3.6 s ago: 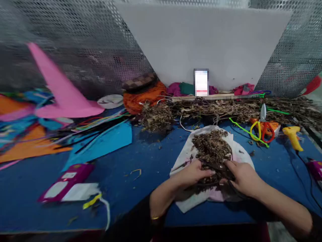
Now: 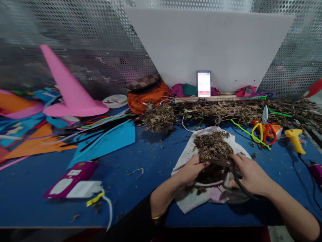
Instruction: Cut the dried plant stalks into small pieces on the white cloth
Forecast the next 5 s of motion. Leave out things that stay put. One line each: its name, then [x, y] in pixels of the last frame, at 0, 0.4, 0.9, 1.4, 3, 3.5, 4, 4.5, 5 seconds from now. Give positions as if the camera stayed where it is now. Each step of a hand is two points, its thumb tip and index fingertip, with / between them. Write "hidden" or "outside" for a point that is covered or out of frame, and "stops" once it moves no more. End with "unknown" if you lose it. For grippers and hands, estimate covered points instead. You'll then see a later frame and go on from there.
left hand: [213, 163]/[216, 159] [214, 164]/[218, 159] [213, 167]/[216, 159] [211, 167]/[216, 168] [212, 166]/[216, 161] [214, 163]/[218, 158] unknown
right hand: [228, 181]/[228, 159] [227, 183]/[227, 158] [226, 179]/[228, 166] [225, 179]/[227, 166] [226, 181]/[226, 158] [225, 177]/[227, 162] [223, 177]/[227, 170] [227, 179]/[229, 158] [226, 177]/[230, 169]

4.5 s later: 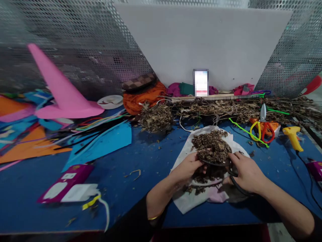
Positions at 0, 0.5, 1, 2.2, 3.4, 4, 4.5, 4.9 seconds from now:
large black scissors: [230, 170] [229, 173] [228, 172] [227, 170] [229, 174] [229, 179] [237, 189] [270, 204]
left hand: [210, 161]/[211, 154] [211, 161]/[210, 155] [212, 164]/[213, 154] [209, 159]/[208, 160] [209, 160]/[210, 153] [211, 162]/[205, 158] [208, 162]/[206, 157] [202, 161]/[207, 153]
right hand: [226, 178]/[227, 157] [224, 177]/[228, 168] [224, 176]/[229, 171] [225, 176]/[226, 158] [225, 176]/[228, 161] [223, 177]/[228, 167] [227, 183]/[231, 173] [257, 194]/[255, 175]

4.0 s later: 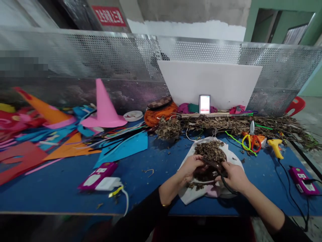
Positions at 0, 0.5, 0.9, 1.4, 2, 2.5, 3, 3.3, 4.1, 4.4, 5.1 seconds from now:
large black scissors: [220, 171] [223, 175] [246, 184] [260, 176] [264, 180] stops
red and yellow handled scissors: [251, 140] [251, 140] [251, 140] [251, 140] [251, 140] [251, 140] [251, 140] [251, 140] [251, 140] [251, 137] [263, 147]
lime green pipe cleaner: [239, 142] [239, 142] [239, 142] [239, 142] [239, 142] [239, 142] [239, 142] [239, 142] [239, 142] [239, 142] [239, 166]
left hand: [208, 163]/[204, 161] [206, 164]/[205, 161] [201, 163]/[206, 157] [213, 172]/[217, 166] [226, 180]/[228, 176] [209, 160]/[213, 159] [198, 166]/[206, 163] [209, 163]/[212, 153] [210, 154]/[211, 147] [219, 160]/[221, 156] [225, 162]/[226, 155]
right hand: [218, 176]/[222, 170] [220, 181]/[225, 175] [244, 191]/[244, 176] [262, 180]/[265, 171] [232, 178]/[231, 179] [225, 159]/[220, 158] [221, 166]/[218, 158] [213, 163]/[213, 150] [241, 148]/[241, 142] [249, 142]/[254, 136] [263, 154]/[268, 143]

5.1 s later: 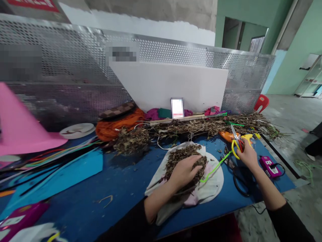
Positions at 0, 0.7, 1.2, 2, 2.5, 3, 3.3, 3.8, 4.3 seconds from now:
red and yellow handled scissors: [237, 144] [230, 155] [227, 151] [229, 153] stops
lime green pipe cleaner: [216, 167] [214, 138] [208, 108] [207, 108] [206, 107] [203, 111] stops
left hand: [201, 166]/[203, 158] [201, 147]/[202, 149] [202, 110]/[201, 109] [202, 114]/[200, 114] [200, 113]/[202, 111] [197, 131]/[202, 122] [196, 159]/[202, 151] [175, 163]/[179, 164] [185, 162]/[188, 167]
right hand: [238, 150]/[241, 139] [235, 157]/[233, 146] [236, 153]/[231, 148] [231, 117]/[232, 119] [244, 122]/[242, 123] [268, 133]/[263, 129] [237, 154]/[233, 151] [237, 153]/[236, 150] [224, 155]/[225, 151]

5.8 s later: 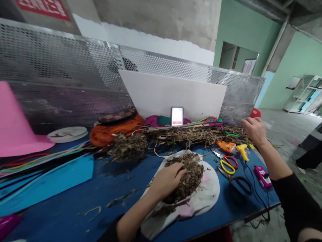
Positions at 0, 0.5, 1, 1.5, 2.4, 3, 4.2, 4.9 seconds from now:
large black scissors: [236, 182] [236, 182] [236, 182] [236, 182] [236, 182] [236, 188] [203, 169] [201, 172]
left hand: [184, 169]/[184, 173] [180, 163]/[182, 167] [185, 172]/[187, 173] [178, 157]/[183, 161] [193, 160]/[197, 163] [179, 170]/[180, 175] [178, 168]/[180, 169] [179, 171]/[181, 173]
right hand: [243, 124]/[240, 123] [219, 118]/[218, 117] [194, 170]/[193, 169] [188, 159]/[191, 163] [198, 157]/[196, 159] [240, 191]/[237, 176] [201, 176]/[200, 165] [198, 181]/[197, 169]

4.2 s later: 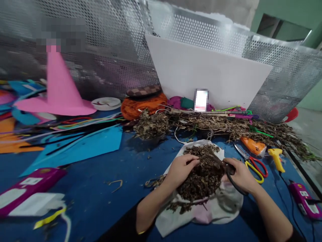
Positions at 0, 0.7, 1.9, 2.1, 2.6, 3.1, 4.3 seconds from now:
large black scissors: [226, 169] [224, 173] [222, 175] [221, 175] [223, 174] [223, 175] [222, 177]
left hand: [199, 161]/[201, 161] [200, 165]/[202, 166] [201, 168]/[197, 176] [201, 168]/[199, 175] [200, 167]/[199, 173] [200, 165]/[200, 170] [202, 169]/[204, 171]
right hand: [223, 177]/[222, 162] [219, 183]/[219, 167] [224, 180]/[219, 169] [223, 179]/[219, 169] [227, 180]/[220, 167] [225, 180]/[219, 168] [223, 182]/[218, 169]

